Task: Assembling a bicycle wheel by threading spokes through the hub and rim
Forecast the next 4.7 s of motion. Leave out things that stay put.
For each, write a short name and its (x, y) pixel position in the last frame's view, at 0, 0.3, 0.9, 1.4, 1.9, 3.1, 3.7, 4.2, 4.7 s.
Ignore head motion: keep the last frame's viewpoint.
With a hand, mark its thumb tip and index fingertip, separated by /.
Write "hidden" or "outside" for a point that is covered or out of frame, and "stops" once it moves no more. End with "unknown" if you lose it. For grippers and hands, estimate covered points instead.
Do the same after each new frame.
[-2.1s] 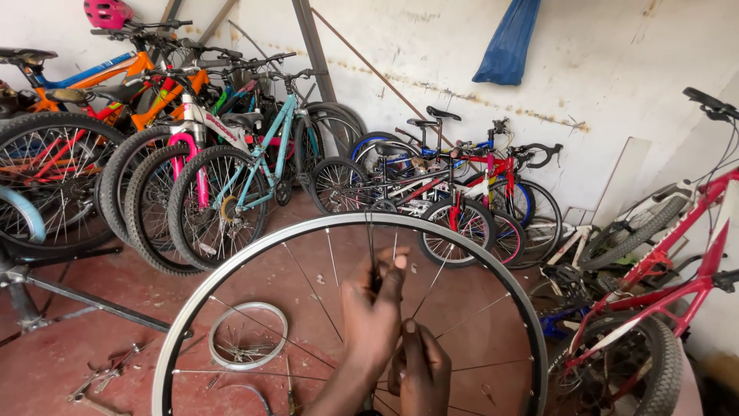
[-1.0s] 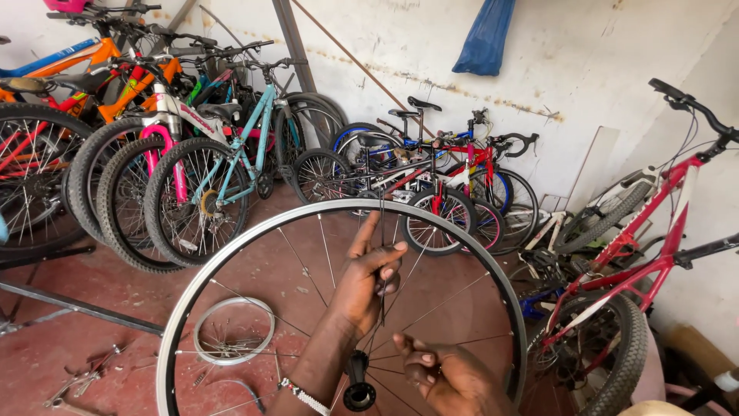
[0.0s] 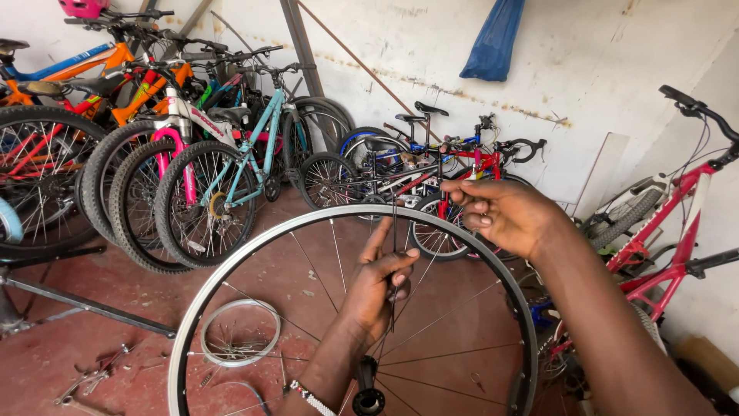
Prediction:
left hand: (414, 257)/(392, 220) (415, 256)/(392, 217) (416, 253)/(393, 215) (415, 253)/(393, 217) (418, 254)/(411, 220) stops
right hand: (463, 186)/(447, 186) (447, 195)/(439, 190) (424, 210)/(413, 202) (421, 209)/(412, 203) (427, 213)/(415, 206) (425, 213)/(413, 207) (423, 209)/(413, 209) (426, 213)/(413, 211) (434, 218)/(419, 212)

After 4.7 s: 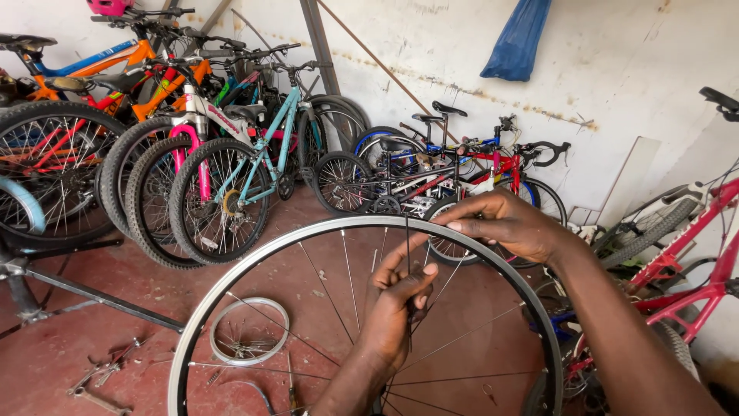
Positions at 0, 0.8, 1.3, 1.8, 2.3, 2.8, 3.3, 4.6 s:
bunch of spare black spokes: (409, 282) (390, 275) (389, 275) (389, 275) (391, 273) (403, 257) (406, 258) (396, 257)
left hand: (435, 268)/(430, 237) (417, 254)/(423, 237) (414, 255)/(421, 235) (415, 256)/(421, 235) (418, 254)/(426, 244) (429, 238)/(426, 241) (431, 243)/(425, 241) (424, 235)/(437, 240)
right hand: (454, 230)/(436, 223) (439, 236)/(430, 224) (435, 234)/(429, 226) (435, 233)/(428, 225) (434, 234)/(429, 223) (444, 209)/(430, 218) (448, 211)/(434, 221) (450, 214)/(436, 222)

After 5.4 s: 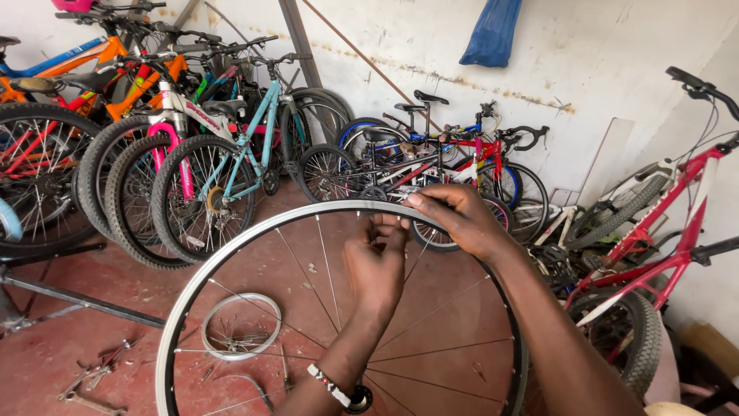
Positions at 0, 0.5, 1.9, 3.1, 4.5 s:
bunch of spare black spokes: (372, 243) (372, 240) (375, 236) (298, 346) (299, 369)
left hand: (403, 223)/(401, 222) (402, 222)/(407, 222) (392, 215)/(412, 229) (311, 329)/(347, 356) (307, 344)/(371, 361)
right hand: (414, 199)/(404, 208) (417, 199)/(406, 209) (422, 200)/(412, 211) (486, 240)/(459, 266) outside/(355, 402)

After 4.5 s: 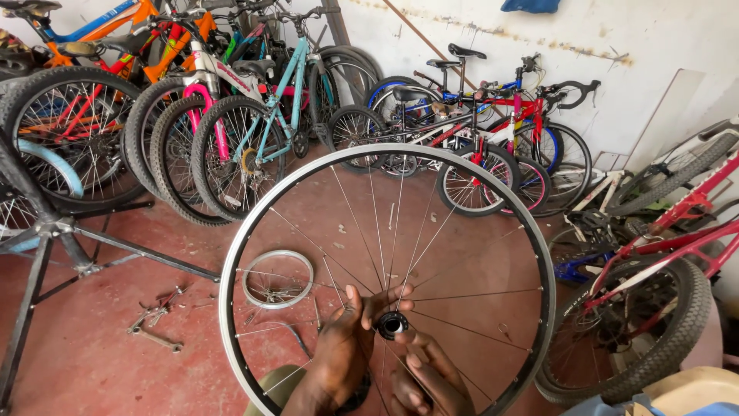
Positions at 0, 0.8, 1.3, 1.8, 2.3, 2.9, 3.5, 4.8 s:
bunch of spare black spokes: (344, 305) (341, 305) (346, 310) (348, 317) stops
single black spoke: hidden (484, 374) (405, 368) (402, 371) (385, 354) (403, 320) (395, 340) hidden
left hand: (352, 283)/(412, 302) (358, 290)/(383, 285) (371, 300)/(388, 288) (374, 305)/(388, 292) (374, 317)/(384, 300) (375, 317)/(386, 298) stops
right hand: (410, 359)/(395, 339) (497, 313)/(484, 328) (405, 364)/(397, 390) (402, 370)/(397, 397) (388, 336)/(378, 360) (416, 301)/(410, 334) (403, 281)/(413, 295) (400, 286)/(414, 309)

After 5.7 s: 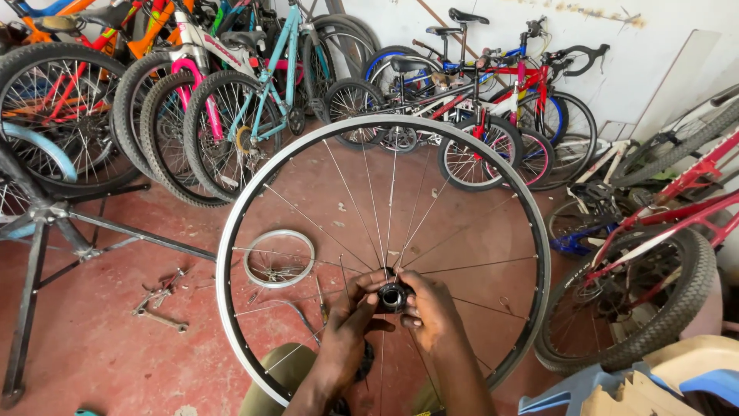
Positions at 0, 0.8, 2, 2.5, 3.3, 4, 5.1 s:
single black spoke: hidden hidden (401, 265) (410, 265) (441, 240) (443, 226) (441, 207)
left hand: (375, 296)/(384, 276) (377, 295)/(385, 278) (385, 262)/(395, 277) (410, 278)/(405, 281) (409, 294)/(406, 294) (405, 301)/(404, 295) (405, 293)/(405, 289)
right hand: (399, 271)/(402, 283) (399, 274)/(406, 279) (415, 261)/(412, 272) (422, 260)/(417, 276) (502, 159)/(485, 158) (501, 180)/(487, 183) (499, 115)/(494, 107)

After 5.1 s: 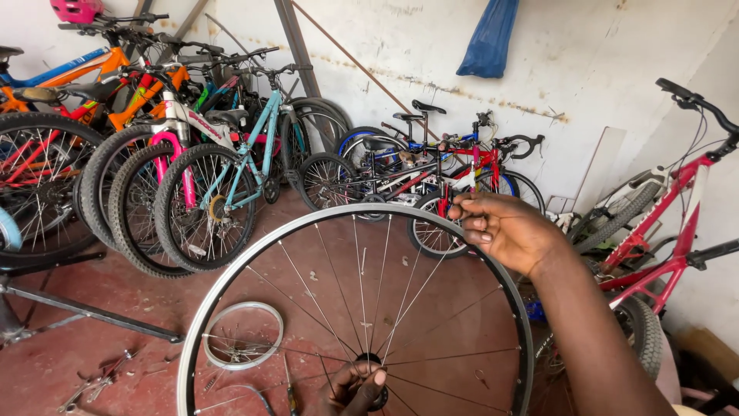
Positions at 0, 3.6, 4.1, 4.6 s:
silver-rimmed bicycle wheel with black hub: (363, 365) (356, 342) (354, 352) (353, 350)
single black spoke: (416, 289) (397, 282) stops
right hand: (461, 208)/(457, 201) (425, 216)/(414, 211) (434, 218)/(419, 213) (424, 218)/(417, 214)

